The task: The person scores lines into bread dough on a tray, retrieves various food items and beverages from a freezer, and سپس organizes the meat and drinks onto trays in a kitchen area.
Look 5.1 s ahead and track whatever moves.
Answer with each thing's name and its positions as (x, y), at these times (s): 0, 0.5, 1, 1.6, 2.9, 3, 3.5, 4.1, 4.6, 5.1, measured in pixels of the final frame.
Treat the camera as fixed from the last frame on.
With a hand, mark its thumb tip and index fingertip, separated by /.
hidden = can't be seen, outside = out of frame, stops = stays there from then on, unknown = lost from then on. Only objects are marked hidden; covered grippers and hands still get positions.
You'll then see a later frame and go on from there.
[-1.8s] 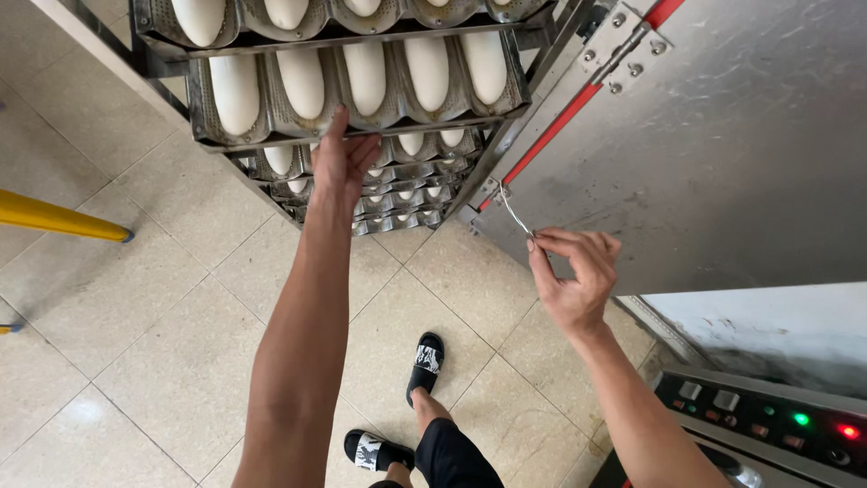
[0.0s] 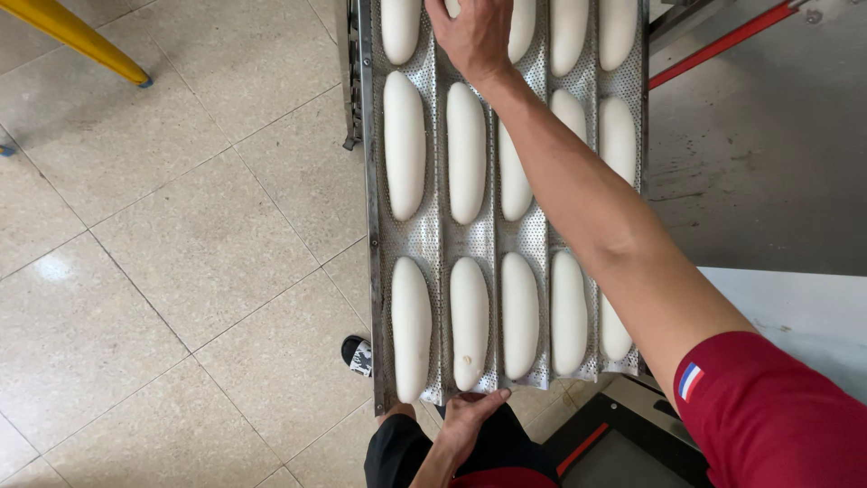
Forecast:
thin curved metal dough scoring blade: hidden hidden hidden outside (627, 24) (625, 17) (529, 87) (413, 1) (480, 33) (470, 6)
perforated metal baguette tray with dough: (508, 169) (503, 166) (501, 165) (485, 185) (444, 195) (444, 195) (478, 122) (509, 80) (508, 92) (505, 84)
left hand: (505, 394)/(489, 383) (494, 393)/(482, 386) (480, 395)/(465, 384) (450, 425)/(453, 413) (409, 415)/(406, 389) (410, 412)/(405, 391) (447, 357)/(447, 354) (499, 300)/(477, 282) (493, 306)/(463, 283) (490, 300)/(470, 282)

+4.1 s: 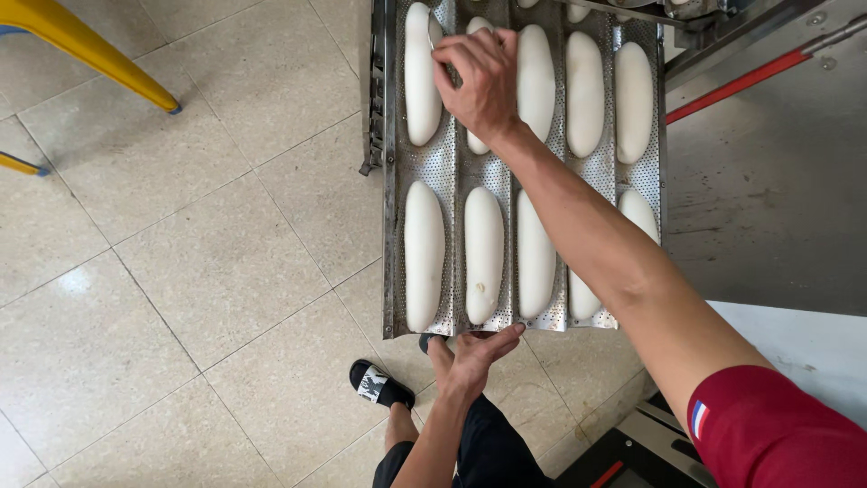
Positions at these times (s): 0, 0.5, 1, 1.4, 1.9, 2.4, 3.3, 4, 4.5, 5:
thin curved metal dough scoring blade: (432, 39) (498, 69) (488, 44) (526, 112) (556, 110) (585, 109) (625, 211) (433, 89) (506, 82) (545, 148)
perforated metal baguette tray with dough: (528, 115) (538, 123) (534, 114) (529, 110) (544, 107) (545, 115) (546, 116) (548, 79) stops
left hand: (519, 331)/(496, 310) (514, 338)/(481, 313) (510, 332)/(488, 311) (505, 333)/(482, 312) (494, 334)/(476, 315) (473, 339)/(465, 330) (463, 324)/(452, 314) (501, 239)/(485, 207) (492, 243)/(482, 201) (490, 244)/(489, 209)
right hand: (436, 64)/(442, 66) (501, 89)/(507, 92) (491, 67)/(497, 72) (529, 139)/(539, 140) (555, 191)/(563, 192) (578, 151)/(585, 151) (626, 239)/(636, 244) (437, 127)/(442, 126) (511, 112)/(519, 114) (549, 177)/(558, 180)

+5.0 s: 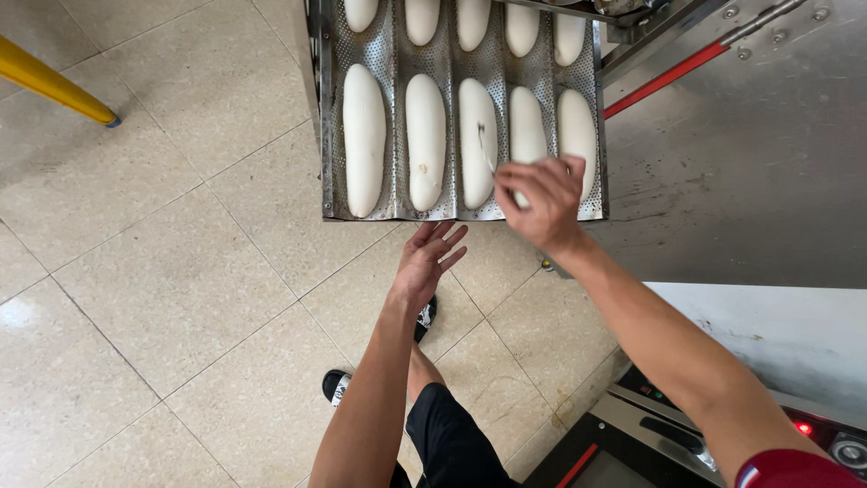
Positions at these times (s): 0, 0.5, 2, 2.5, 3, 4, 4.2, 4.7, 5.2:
thin curved metal dough scoring blade: (486, 152) (501, 233) (591, 208) (551, 172) (483, 135) (486, 112) (473, 55) outside hidden
perforated metal baguette tray with dough: (467, 88) (467, 88) (464, 54) (456, 46) (456, 46) (456, 46) hidden hidden hidden
perforated metal baguette tray with dough: hidden hidden hidden (443, 93) (443, 93) (443, 110) (465, 106) (474, 134) (473, 153)
left hand: (446, 248)/(444, 214) (443, 232)/(441, 212) (406, 153)/(412, 164) (445, 115)/(449, 139) (484, 133)/(496, 142) (429, 182)/(415, 185) (453, 255)/(439, 262) (488, 349)/(470, 349) (484, 375)/(457, 367)
right hand: (493, 179)/(501, 181) (508, 241)/(517, 243) (605, 242)/(612, 248) (561, 197)/(571, 200) (507, 162)/(515, 155) (507, 135)/(514, 130) (486, 81)/(493, 80) outside outside

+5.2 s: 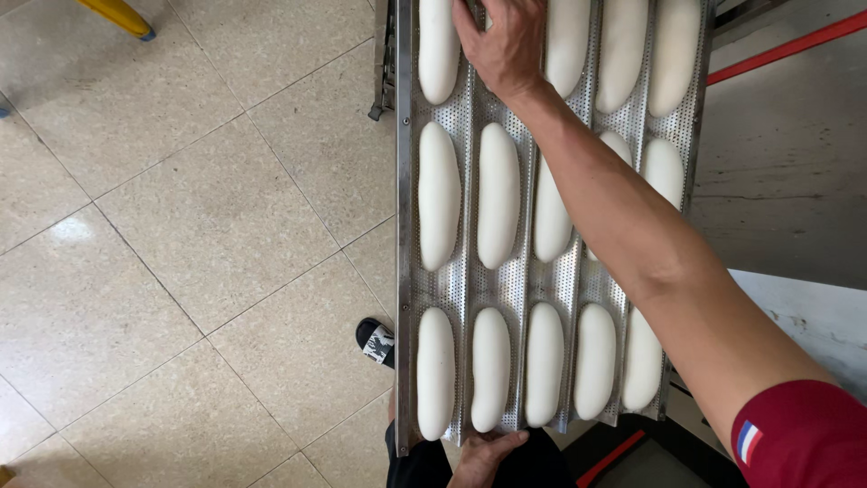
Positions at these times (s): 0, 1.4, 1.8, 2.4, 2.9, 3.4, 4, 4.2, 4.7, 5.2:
thin curved metal dough scoring blade: hidden (538, 115) (587, 50) (660, 83) (620, 196) (443, 89) (465, 186) (484, 96) (525, 156) hidden
perforated metal baguette tray with dough: (545, 203) (502, 229) (476, 234) (475, 227) (486, 213) (541, 205) (526, 202) (528, 203) (526, 190) (541, 173)
left hand: (520, 434)/(488, 412) (464, 459)/(450, 436) (432, 462)/(414, 417) (429, 452)/(414, 418) (420, 441)/(413, 417) (494, 387)/(477, 367) (494, 392)/(468, 357) (493, 390)/(471, 356) (484, 383)/(466, 356) (469, 373)/(455, 353)
right hand: outside/(463, 2) (536, 157)/(541, 162) (586, 77)/(590, 81) (654, 109)/(660, 112) (612, 234)/(623, 235) (447, 116)/(454, 119) (477, 218)/(485, 221) (487, 121)/(493, 125) (530, 186)/(538, 187) (537, 242)/(544, 243)

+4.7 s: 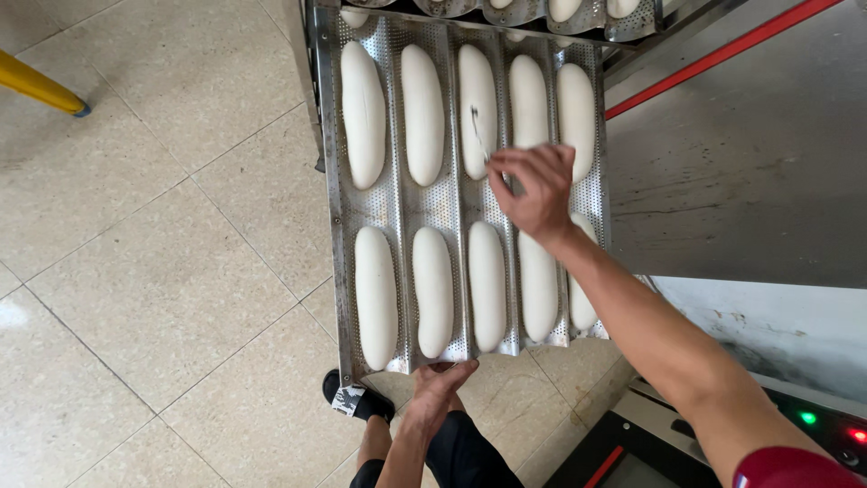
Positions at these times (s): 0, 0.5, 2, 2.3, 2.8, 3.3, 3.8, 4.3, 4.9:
thin curved metal dough scoring blade: (480, 138) hidden (570, 189) (462, 137) (433, 77) (493, 72) (521, 134) (521, 230) (553, 187)
perforated metal baguette tray with dough: (474, 156) (490, 138) (542, 113) (547, 102) (548, 63) stops
left hand: (475, 365)/(456, 344) (460, 359)/(445, 344) (445, 319)/(441, 313) (489, 225)/(478, 217) (466, 243)/(461, 229) (471, 225)/(469, 215) (469, 226)/(469, 217) (483, 223)/(478, 211) (494, 216)/(471, 203)
right hand: (488, 166)/(496, 166) (505, 219)/(511, 219) (579, 222)/(589, 222) (470, 167)/(478, 166) (434, 112)/(445, 112) (495, 95)/(504, 96) (530, 162)/(539, 164) (538, 251)/(546, 252) (554, 223)/(560, 221)

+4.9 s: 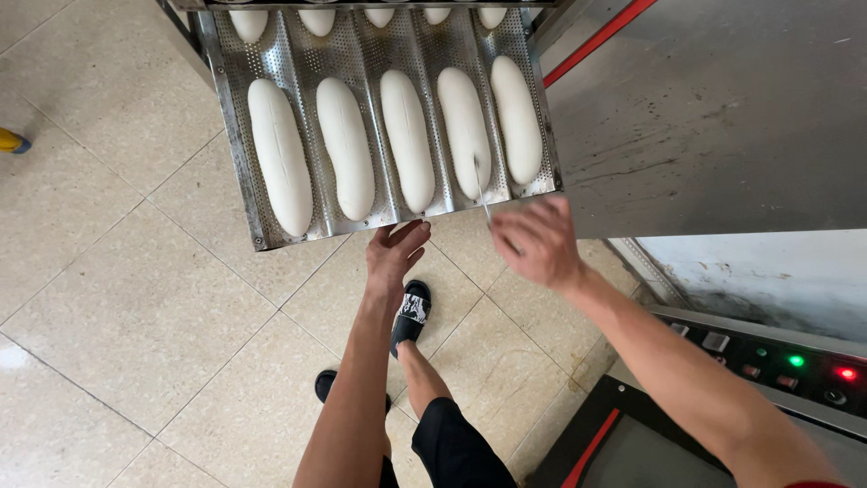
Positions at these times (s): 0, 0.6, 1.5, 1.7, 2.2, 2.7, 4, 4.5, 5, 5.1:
thin curved metal dough scoring blade: (482, 191) (504, 98) (593, 225) (617, 236) outside outside hidden hidden hidden hidden
perforated metal baguette tray with dough: (400, 111) (376, 109) (387, 153) (387, 153) hidden hidden hidden hidden hidden hidden
left hand: (427, 230)/(409, 216) (388, 219)/(388, 221) (367, 154)/(385, 167) (442, 228)/(452, 227) outside outside outside outside outside outside
right hand: (489, 228)/(494, 225) (510, 130)/(517, 130) (606, 256)/(615, 255) (631, 270)/(640, 271) outside outside outside outside outside outside

